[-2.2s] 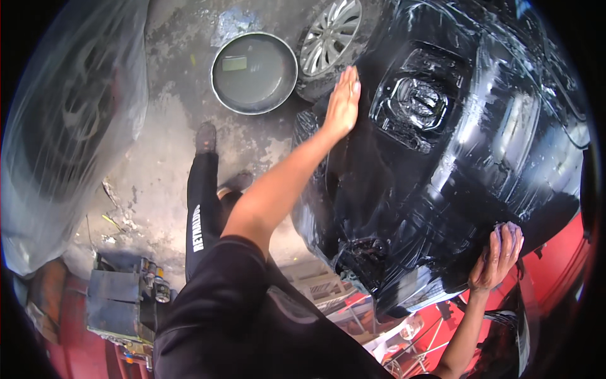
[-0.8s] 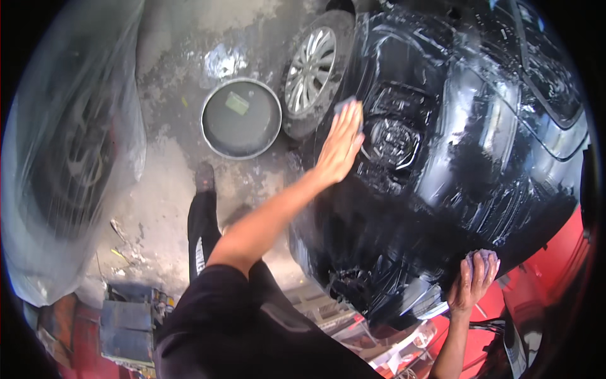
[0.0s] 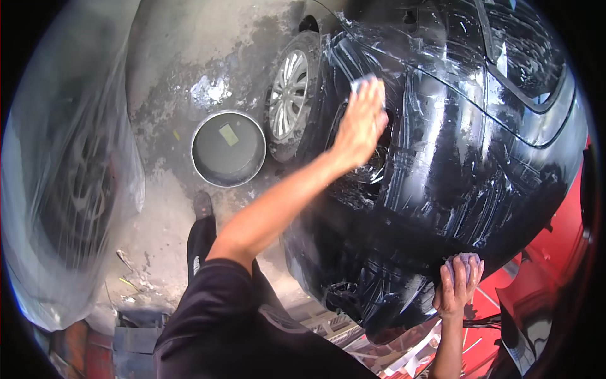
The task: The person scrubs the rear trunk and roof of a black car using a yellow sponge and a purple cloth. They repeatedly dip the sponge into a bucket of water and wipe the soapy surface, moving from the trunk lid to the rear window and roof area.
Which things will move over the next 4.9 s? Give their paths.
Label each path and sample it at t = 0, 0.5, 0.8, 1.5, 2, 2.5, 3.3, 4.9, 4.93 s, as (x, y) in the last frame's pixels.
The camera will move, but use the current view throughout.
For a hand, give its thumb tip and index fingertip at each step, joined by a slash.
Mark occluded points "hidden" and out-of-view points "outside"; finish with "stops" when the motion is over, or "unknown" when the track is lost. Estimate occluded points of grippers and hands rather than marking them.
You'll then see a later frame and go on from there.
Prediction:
purple cloth: (464, 262) (466, 253) (465, 255) (462, 262) (465, 256) (465, 262) (471, 253) (461, 248) (462, 246)
blue-gray sandpaper sheet with yellow backing: (364, 84) (378, 49) (371, 52) (356, 50) (336, 46) (320, 43) hidden (419, 221) (411, 238)
left hand: (379, 98)/(373, 70) (407, 83)/(395, 53) (401, 80)/(389, 50) (367, 70)/(360, 48) (339, 41)/(331, 29) (325, 63)/(319, 51) (321, 96)/(314, 82) (416, 244)/(433, 218) (400, 272)/(419, 253)
right hand: (446, 278)/(446, 265) (446, 275)/(444, 260) (444, 275)/(445, 259) (441, 281)/(441, 266) (446, 276)/(446, 262) (447, 280)/(446, 266) (454, 271)/(451, 258) (440, 265)/(447, 253) (439, 265)/(448, 253)

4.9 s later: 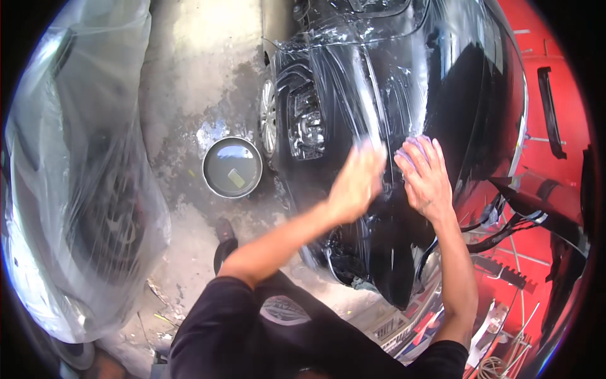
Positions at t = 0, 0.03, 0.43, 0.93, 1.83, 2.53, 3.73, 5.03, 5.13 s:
purple cloth: (415, 148) (415, 147) (418, 138) (419, 141) (439, 131) (433, 138) (437, 130) (433, 136) (436, 133)
blue-gray sandpaper sheet with yellow backing: (366, 145) (372, 165) (355, 109) (342, 164) (398, 66) (428, 64) outside (464, 40) outside
left hand: (376, 167)/(377, 138) (380, 204)/(386, 177) (375, 141)/(367, 108) (364, 193)/(353, 163) (413, 102)/(412, 69) (420, 99)/(439, 75) (462, 8)/outside (448, 58)/(465, 53) (463, 2)/outside
right hand: (409, 177)/(399, 154) (409, 178)/(400, 155) (411, 166)/(404, 145) (412, 165)/(404, 146) (422, 156)/(426, 131) (414, 163)/(421, 139) (415, 154)/(424, 129) stops

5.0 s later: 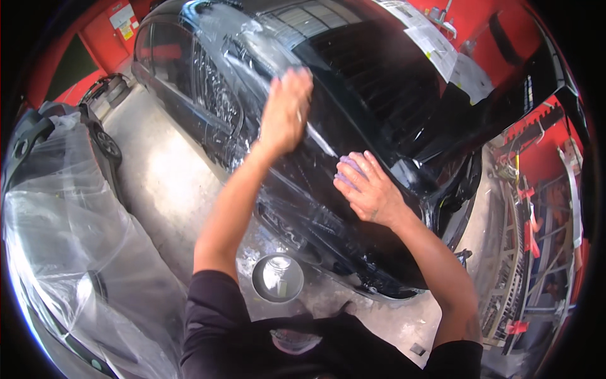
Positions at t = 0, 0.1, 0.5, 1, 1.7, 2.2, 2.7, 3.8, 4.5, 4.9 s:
purple cloth: (349, 170) (347, 166) (350, 168) (347, 166) (350, 167) (351, 168) (356, 169) (351, 160) (358, 157) (340, 169)
blue-gray sandpaper sheet with yellow backing: (296, 73) (248, 32) (282, 53) (255, 32) (278, 61) (269, 80) (275, 91) (307, 84) hidden hidden
left hand: (304, 101)/(308, 79) (262, 47)/(261, 31) (290, 76)/(295, 57) (267, 46)/(268, 33) (298, 85)/(292, 62) (293, 101)/(280, 78) (297, 111)/(284, 88) (314, 111)/(319, 90) (249, 124)/(251, 117) (265, 253)/(265, 252)
right hand: (354, 193)/(341, 177) (350, 195)/(338, 179) (355, 194)/(341, 179) (349, 196)/(338, 181) (354, 195)/(341, 180) (355, 195)/(341, 180) (359, 197)/(345, 181) (353, 188)/(342, 169) (359, 177)/(340, 157) (340, 193)/(329, 183)

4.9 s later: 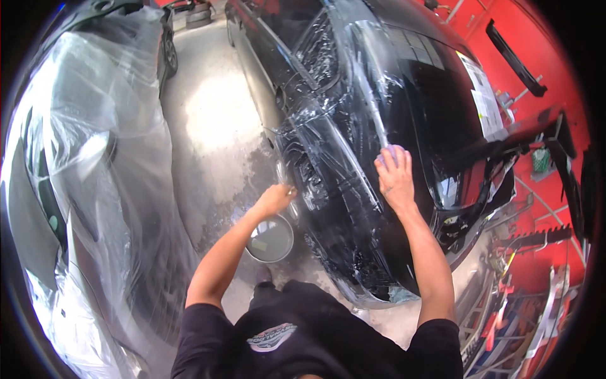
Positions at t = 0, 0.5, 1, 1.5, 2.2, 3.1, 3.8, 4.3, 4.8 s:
purple cloth: (391, 155) (341, 204) (304, 237) (278, 259) hidden hidden hidden hidden hidden
blue-gray sandpaper sheet with yellow backing: hidden hidden (253, 200) (247, 246) (262, 248) (259, 249) (272, 240) (271, 240) (269, 245)
yellow-green sponge block: (259, 245) (259, 245) (259, 245) (259, 245) (259, 245) (261, 242) (266, 241) (269, 239) (277, 234)
left hand: (296, 193)/(293, 195) (324, 284)/(320, 259) (260, 244)/(262, 223) (241, 244)/(244, 246) (262, 251)/(260, 253) (262, 250)/(262, 249) (259, 243)/(265, 246) (267, 244)/(266, 245) (261, 240)/(261, 237)
right hand: (382, 173)/(379, 161) (308, 222)/(303, 220) (303, 236)/(297, 232) (276, 253)/(274, 252) (285, 258)/(287, 256) (268, 244)/(268, 245) (277, 246)/(276, 242) (282, 245)/(282, 237) (284, 245)/(289, 238)

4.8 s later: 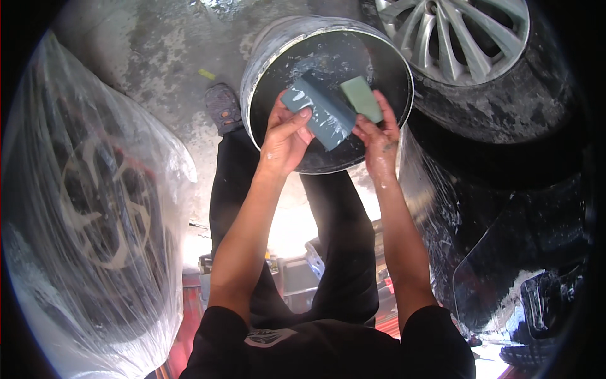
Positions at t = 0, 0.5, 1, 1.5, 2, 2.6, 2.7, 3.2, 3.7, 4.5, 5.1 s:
purple cloth: hidden hidden hidden hidden hidden hidden hidden hidden hidden (284, 103) (386, 190)
blue-gray sandpaper sheet with yellow backing: (319, 112) (343, 107) (310, 111) (320, 102) (335, 92) (340, 107) (333, 107) (316, 117) (360, 112) (358, 99) (445, 198)
yellow-green sponge block: (362, 99) (345, 78) (339, 100) (333, 109) (325, 110) (320, 116) (322, 115) (306, 110) (360, 115) (363, 107) (462, 247)
left hand: (309, 108)/(300, 85) (323, 117)/(297, 87) (307, 103)/(312, 98) (304, 103)/(315, 100) (309, 107)/(317, 96) (313, 109)/(313, 96) (315, 109)/(313, 93) (307, 122)/(306, 112) (337, 99)/(340, 83) (323, 106)/(316, 100) (411, 205)/(399, 147)
right hand: (360, 120)/(371, 96) (350, 114)/(360, 89) (342, 117)/(351, 96) (331, 127)/(345, 98) (321, 132)/(333, 104) (353, 113)/(354, 101) (345, 120)/(346, 103) (318, 144)/(325, 112) (351, 130)/(370, 108) (348, 117)/(365, 100) (395, 167)/(392, 128)

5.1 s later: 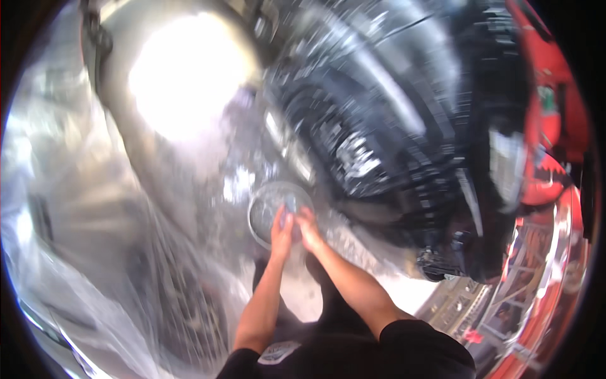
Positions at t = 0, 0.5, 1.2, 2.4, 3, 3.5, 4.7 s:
purple cloth: (285, 219) (400, 142) (488, 11) (452, 68) hidden hidden hidden
blue-gray sandpaper sheet with yellow backing: (330, 213) (375, 217) (367, 221) (336, 236) (389, 72) outside outside
yellow-green sponge block: (328, 213) (373, 216) (365, 219) hidden (386, 70) outside outside
left hand: (290, 216)/(285, 206) (401, 152)/(406, 133) (488, 43)/(505, 37) (418, 75)/(450, 93) unknown
right hand: (292, 214)/(300, 207) (368, 231)/(383, 214) (361, 237)/(376, 218) (327, 236)/(346, 235) (367, 89)/(404, 75) (410, 2)/outside unknown

